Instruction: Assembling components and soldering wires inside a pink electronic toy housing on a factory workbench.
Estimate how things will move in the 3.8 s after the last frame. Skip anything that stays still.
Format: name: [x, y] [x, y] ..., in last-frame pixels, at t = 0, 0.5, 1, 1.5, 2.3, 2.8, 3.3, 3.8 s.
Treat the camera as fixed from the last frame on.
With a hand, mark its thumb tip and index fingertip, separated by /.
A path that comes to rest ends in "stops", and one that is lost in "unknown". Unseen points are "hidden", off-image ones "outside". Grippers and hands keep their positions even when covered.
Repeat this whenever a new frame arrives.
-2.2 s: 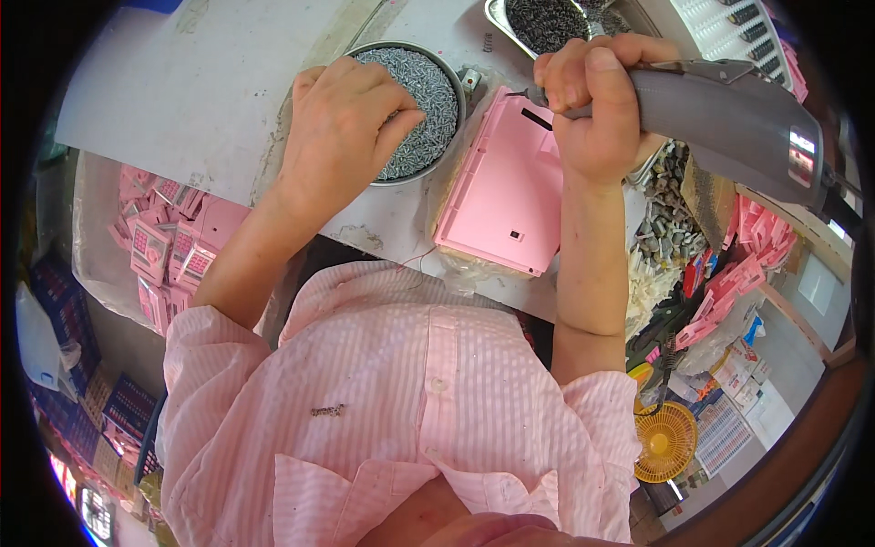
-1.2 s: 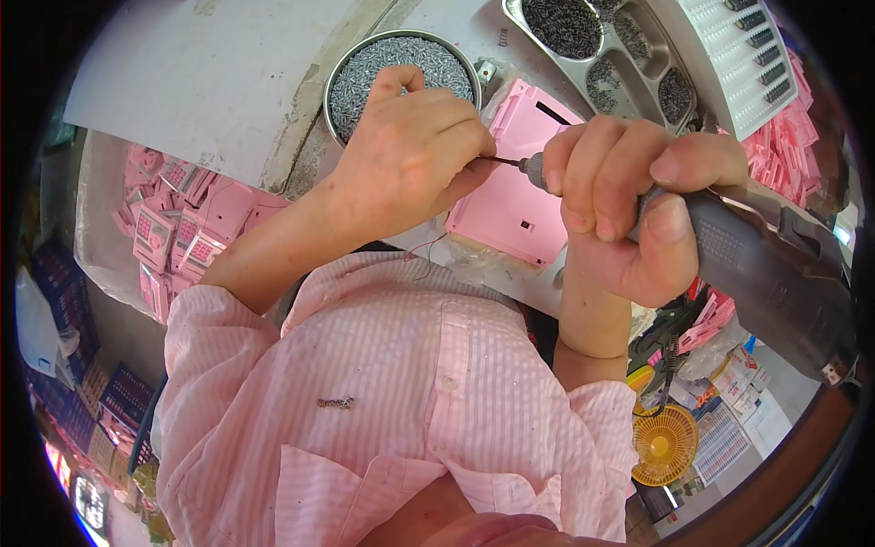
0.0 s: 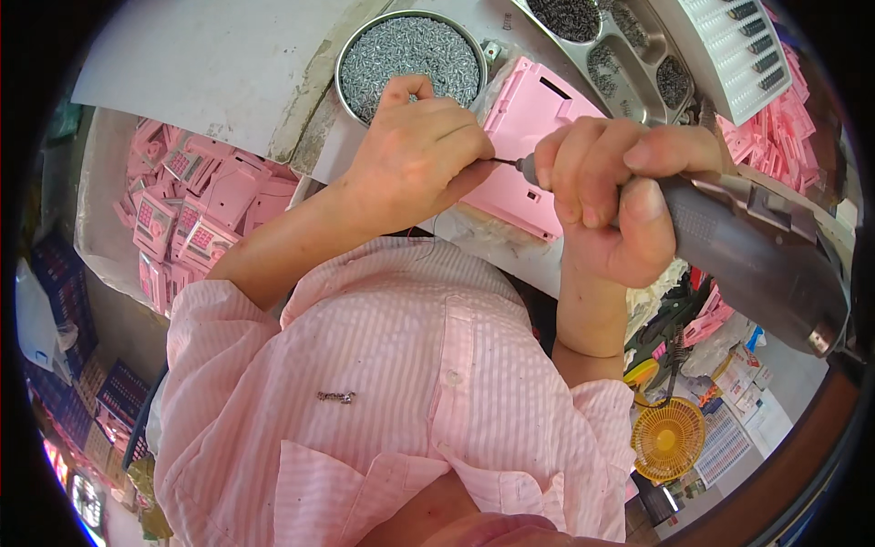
gray electric screwdriver: [704, 235] [651, 260] [766, 373] [770, 270] [756, 198] stops
closed pink toy housing: [526, 145] [526, 145] [543, 162] hidden hidden hidden hidden hidden
open pink toy housing with circuit board and wires: hidden hidden hidden hidden outside [548, 153] [527, 154] [538, 150]
left hand: [477, 159]/[483, 153] [424, 131]/[443, 70] [596, 144]/[614, 117] [243, 5]/outside unknown
right hand: [638, 196]/[649, 150] [508, 215]/[536, 195] [767, 421]/[787, 363] [758, 260]/[767, 211] [728, 176]/[733, 125] [593, 169]/[575, 166] [563, 181]/[567, 195] [554, 189]/[564, 169]

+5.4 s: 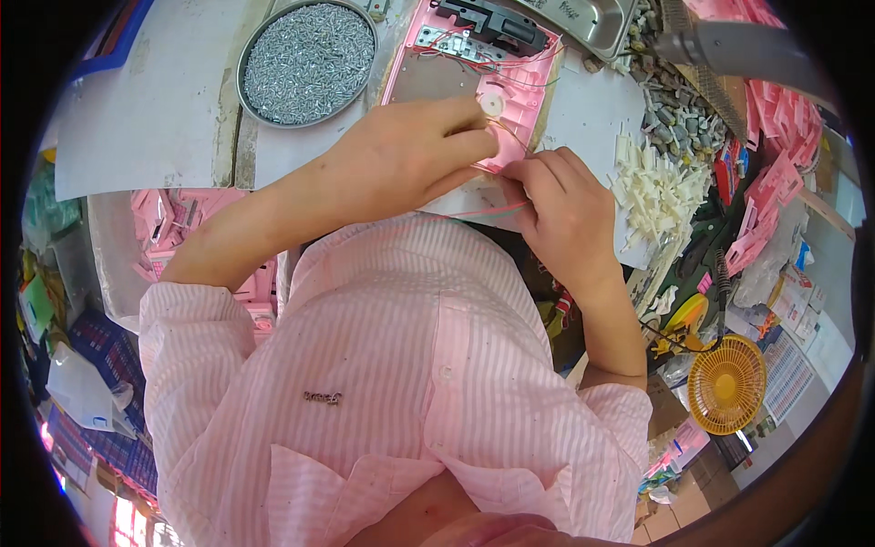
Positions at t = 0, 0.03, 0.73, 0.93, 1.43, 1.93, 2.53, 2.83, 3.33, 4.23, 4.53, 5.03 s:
left hand: [473, 171]/[480, 154] [467, 172]/[475, 156] [445, 166]/[451, 151] [443, 169]/[455, 154] [448, 174]/[481, 160] [472, 156]/[487, 126] [451, 201]/[485, 187] [447, 202]/[472, 191] [378, 156]/[366, 154] [355, 209]/[351, 213] [331, 191]/[320, 195] [383, 169]/[387, 139]
right hand: [508, 188]/[517, 177] [508, 188]/[517, 181] [504, 178]/[513, 171] [502, 179]/[512, 171] [504, 184]/[505, 168] [599, 207]/[561, 196] [504, 131]/[488, 119] [487, 175]/[485, 145] [416, 171]/[402, 143] [406, 164]/[407, 137] [400, 158]/[397, 141] [401, 181]/[408, 153]

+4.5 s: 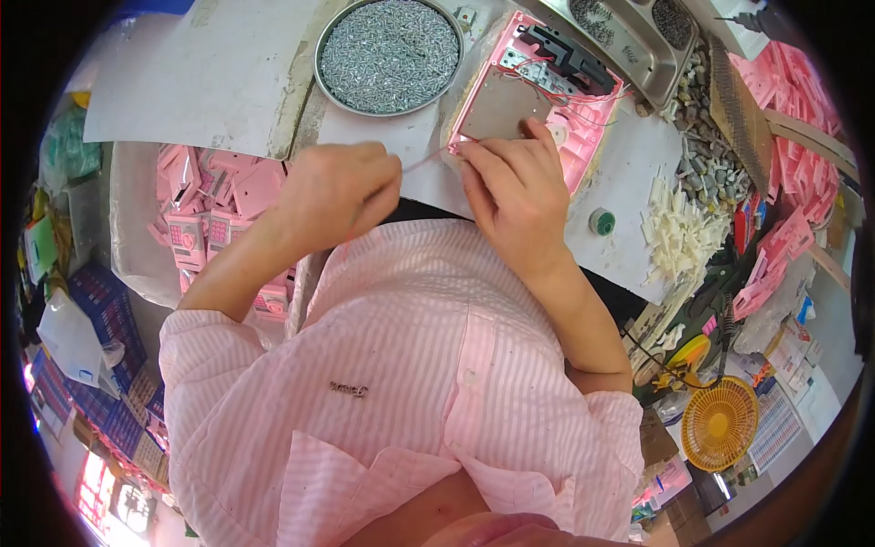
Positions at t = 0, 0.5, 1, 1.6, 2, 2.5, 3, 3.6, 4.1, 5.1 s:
open pink toy housing with circuit board and wires: [536, 103] [537, 104] [537, 119] [540, 123] [542, 120] [543, 119] [540, 120] [551, 123] stops
small round speaker: hidden hidden hidden hidden [616, 154] [555, 174] stops
white plastic latch: hidden hidden hidden hidden hidden hidden hidden [670, 178] [678, 174] [634, 167]
left hand: [391, 183]/[379, 185] [449, 173]/[459, 146] [461, 188]/[459, 177] [459, 188]/[467, 174] [456, 179]/[464, 166] [460, 180]/[465, 167] [457, 182]/[465, 167] [617, 49]/[614, 41] [606, 55]/[596, 45] [539, 186]/[562, 153]
right hand: [465, 166]/[468, 149] [460, 187]/[474, 162] unknown

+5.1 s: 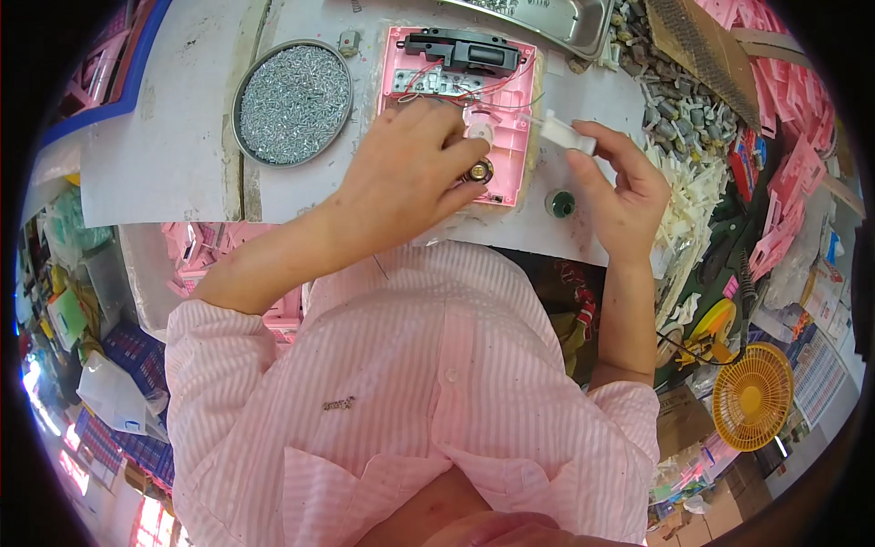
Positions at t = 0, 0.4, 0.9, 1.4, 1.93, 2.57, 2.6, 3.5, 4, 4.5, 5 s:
white plastic latch: [566, 135] [504, 136] [498, 134] stops
small gray motor: hidden hidden hidden hidden [609, 146] [675, 185] [673, 187] [573, 198] [596, 201] [527, 205] [518, 226]
left hand: [471, 185]/[484, 144] [459, 205]/[481, 156] [456, 213]/[481, 160] [455, 207]/[482, 162] [581, 144]/[574, 134] [677, 41]/[670, 27] [677, 42]/[669, 27] [522, 160]/[535, 143] [488, 218]/[501, 192] [488, 225]/[500, 181] [474, 230]/[481, 209]
right hand: [566, 158]/[575, 127] [529, 158]/[526, 129] [506, 154]/[501, 127] [576, 71]/[601, 78] [603, 163]/[622, 131] [656, 194]/[678, 162] [655, 196]/[677, 165] [570, 220]/[572, 185] [577, 221]/[583, 180] [522, 229]/[518, 173] [505, 235]/[523, 214]

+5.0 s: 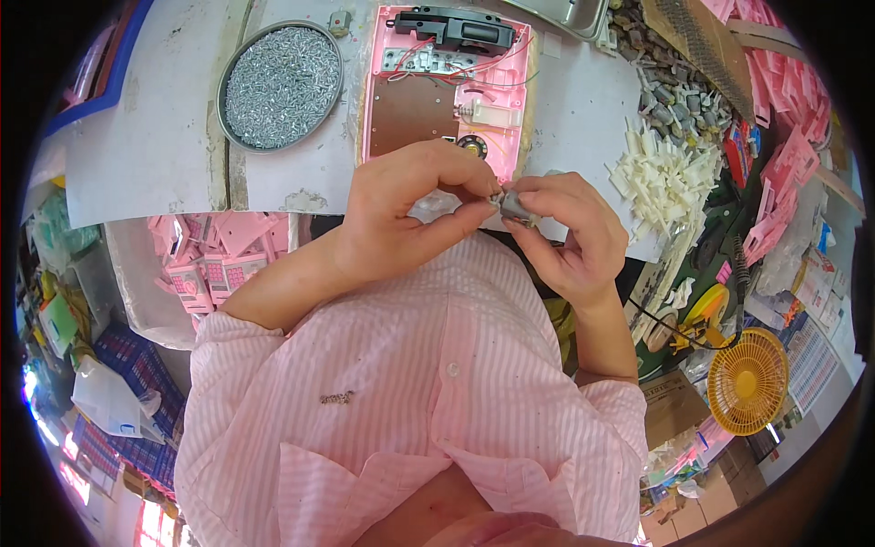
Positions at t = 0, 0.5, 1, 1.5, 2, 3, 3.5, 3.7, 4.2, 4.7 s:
small gray motor: [517, 206] [513, 200] [586, 154] [509, 71] [503, 77] [503, 80] hidden hidden hidden [510, 77]
left hand: [470, 212]/[479, 189] [479, 198]/[487, 176] [489, 99]/[495, 88] [427, 88]/[419, 79] [431, 82]/[427, 71] [453, 80]/[455, 64] [439, 73]/[435, 60] [451, 82]/[450, 65] [469, 103]/[476, 44] [468, 78]/[479, 72]
right hand: [502, 217]/[523, 193] [503, 211]/[515, 191] [570, 164]/[594, 145] [515, 90]/[521, 62] [516, 92]/[518, 68] [482, 87]/[487, 72] [460, 80]/[466, 65] [469, 80]/[477, 69] [505, 92]/[510, 81] [685, 190]/[689, 193]

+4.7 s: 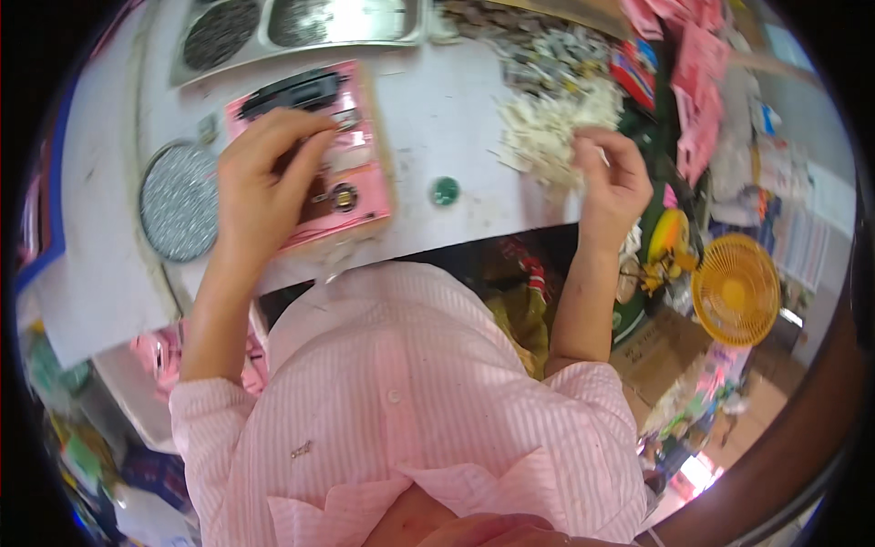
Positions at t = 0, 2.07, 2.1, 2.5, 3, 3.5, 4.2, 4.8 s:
black soldering iron: hidden [474, 174] [476, 173] [471, 164] [460, 162] [457, 180] [480, 170] [506, 163]
left hand: [317, 136]/[326, 126] [347, 128]/[344, 127] [347, 127]/[344, 126] [356, 119]/[340, 121] [357, 119]/[341, 121] [355, 117]/[349, 115] [348, 120]/[346, 113] [294, 131]/[272, 121]
right hand: [576, 141]/[583, 143] [450, 182]/[471, 158] [451, 181]/[472, 157] [448, 173]/[466, 146] [435, 169]/[453, 145] [431, 181]/[448, 162] [455, 171]/[478, 151] [478, 164]/[501, 148]

